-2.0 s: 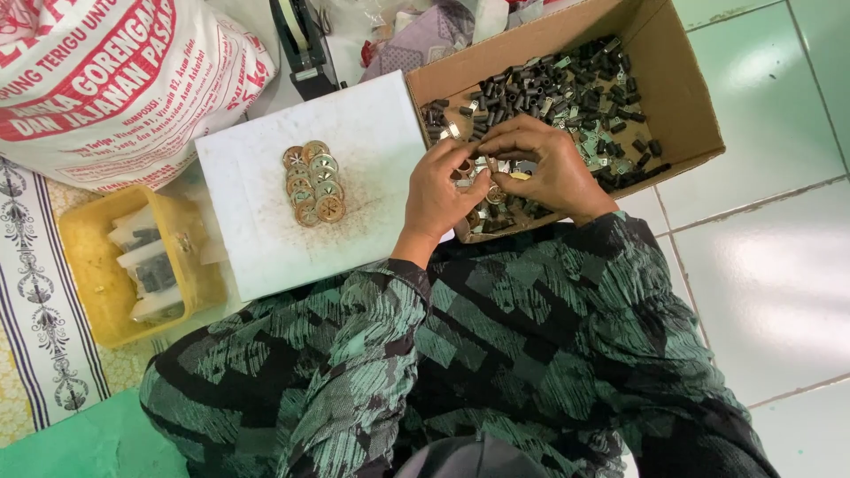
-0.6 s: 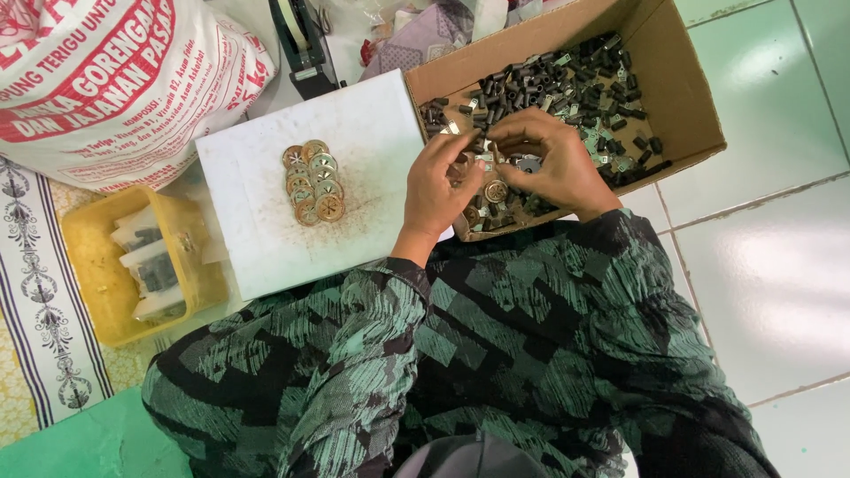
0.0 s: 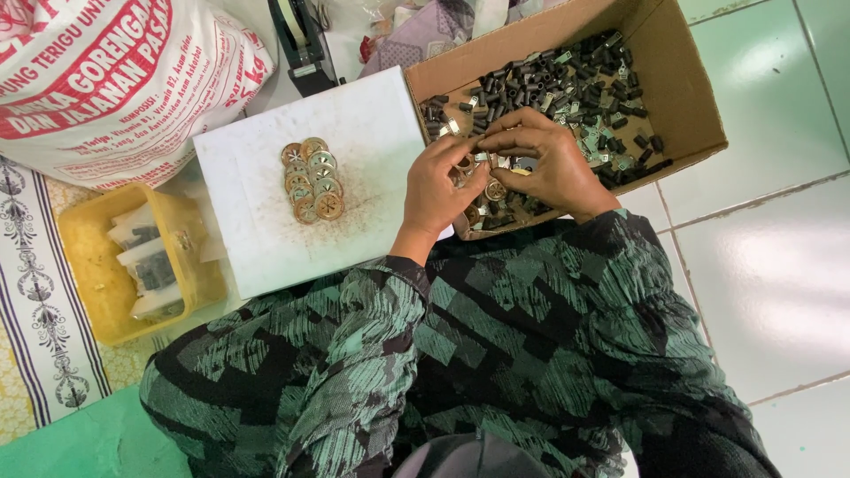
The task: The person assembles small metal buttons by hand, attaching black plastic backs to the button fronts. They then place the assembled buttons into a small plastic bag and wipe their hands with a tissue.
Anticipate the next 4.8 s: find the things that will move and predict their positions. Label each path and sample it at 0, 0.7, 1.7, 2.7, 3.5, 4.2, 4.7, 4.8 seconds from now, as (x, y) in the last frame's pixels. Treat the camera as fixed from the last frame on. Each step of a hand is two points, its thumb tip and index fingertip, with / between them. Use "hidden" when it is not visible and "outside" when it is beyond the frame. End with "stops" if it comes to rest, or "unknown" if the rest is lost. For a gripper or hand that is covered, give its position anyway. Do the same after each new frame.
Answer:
left hand: (488, 164)/(483, 141) (486, 166)/(483, 141) (472, 161)/(478, 140) (485, 168)/(480, 139) (483, 169)/(478, 141) (470, 166)/(478, 141) (498, 165)/(484, 135) (494, 162)/(482, 128)
right hand: (491, 172)/(481, 143) (491, 173)/(481, 146) (488, 177)/(482, 148) (486, 174)/(480, 143) (486, 173)/(481, 146) (484, 178)/(482, 152) (489, 172)/(490, 128) (500, 161)/(492, 130)

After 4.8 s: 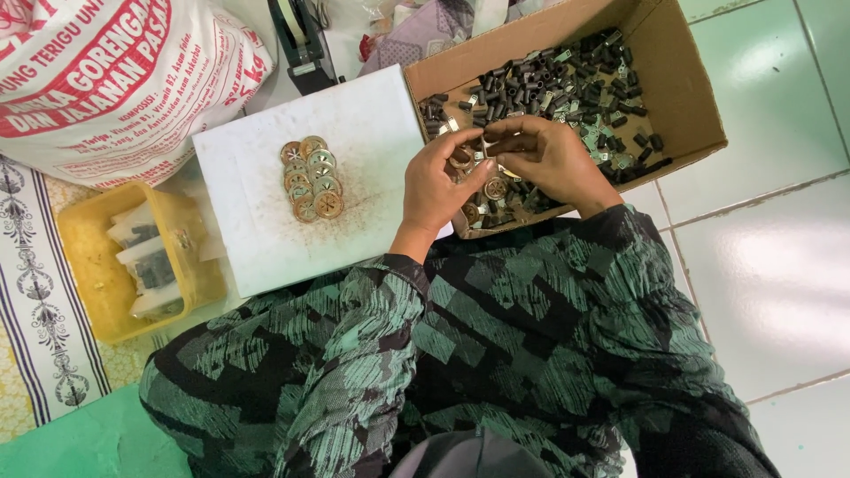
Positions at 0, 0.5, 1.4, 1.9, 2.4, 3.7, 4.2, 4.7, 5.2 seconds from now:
left hand: (493, 162)/(480, 127) (490, 167)/(487, 131) (493, 172)/(491, 137) (492, 174)/(491, 140) (494, 176)/(493, 143) (493, 177)/(491, 142) (495, 181)/(492, 149) (489, 172)/(484, 138) (480, 152)/(481, 138)
right hand: (499, 161)/(491, 130) (493, 161)/(486, 133) (495, 166)/(482, 136) (496, 164)/(485, 139) (497, 167)/(488, 144) (497, 166)/(488, 145) (494, 169)/(488, 143) (489, 169)/(481, 145) (493, 146)/(491, 133)

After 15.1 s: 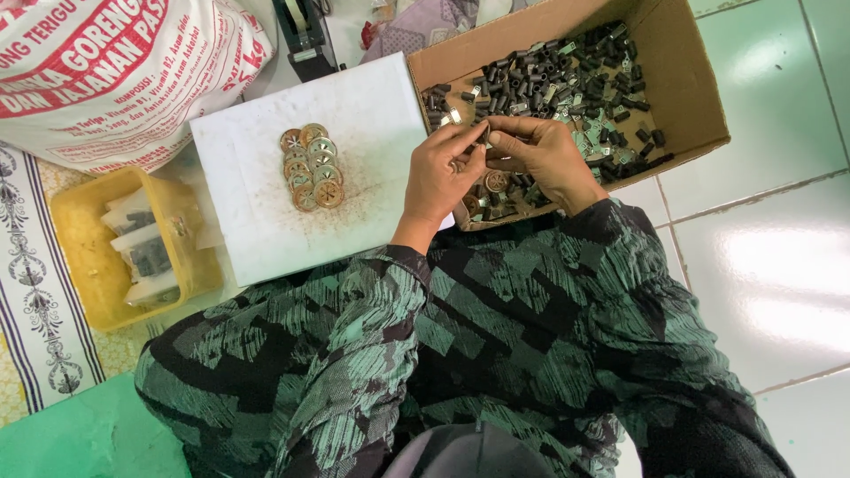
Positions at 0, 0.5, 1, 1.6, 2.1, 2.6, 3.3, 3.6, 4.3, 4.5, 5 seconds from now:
round bronze metal button: (486, 135) (485, 136) (487, 136) (484, 137) (479, 140) (504, 119) (493, 130) (493, 132) (490, 138) (488, 135) (483, 140)
left hand: (483, 148)/(487, 120) (483, 153)/(485, 123) (483, 156)/(486, 129) (478, 157)/(483, 128) (460, 147)/(473, 126) (479, 138)/(477, 107) (490, 148)/(487, 131) (484, 143)/(489, 131) (485, 148)/(489, 137) (486, 148)/(487, 137) (474, 143)/(480, 133)
right hand: (487, 134)/(484, 121) (485, 145)/(487, 118) (488, 145)/(489, 119) (483, 144)/(487, 122) (484, 150)/(488, 127) (511, 122)/(511, 95) (496, 138)/(493, 111) (494, 139)/(495, 116) (494, 142)/(496, 116) (490, 146)/(491, 117) (484, 149)/(481, 123)

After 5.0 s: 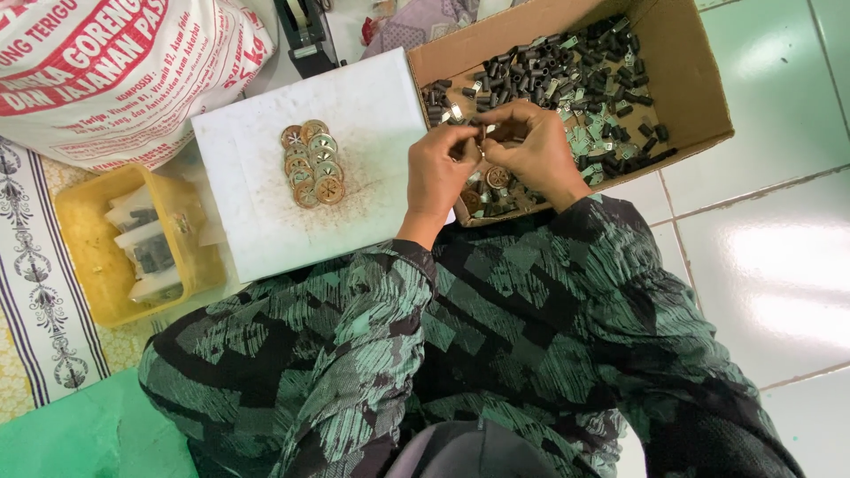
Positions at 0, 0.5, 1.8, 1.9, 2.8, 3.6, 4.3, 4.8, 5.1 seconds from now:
round bronze metal button: (482, 135) (519, 114) (485, 120) (484, 120) (485, 129) (486, 134) (497, 113) (511, 126) (482, 149)
left hand: (473, 139)/(479, 128) (458, 136)/(469, 144) (482, 132)/(483, 107) (476, 130)/(482, 108) (479, 135)/(483, 124) (479, 140)/(484, 127) (461, 129)/(473, 130) (465, 129)/(475, 116) (451, 126)/(464, 99)
right hand: (483, 145)/(481, 118) (526, 101)/(520, 90) (487, 138)/(490, 101) (484, 139)/(488, 100) (487, 144)/(486, 111) (486, 142)/(485, 115) (496, 127)/(499, 97) (518, 109)/(516, 99) (476, 149)/(475, 138)

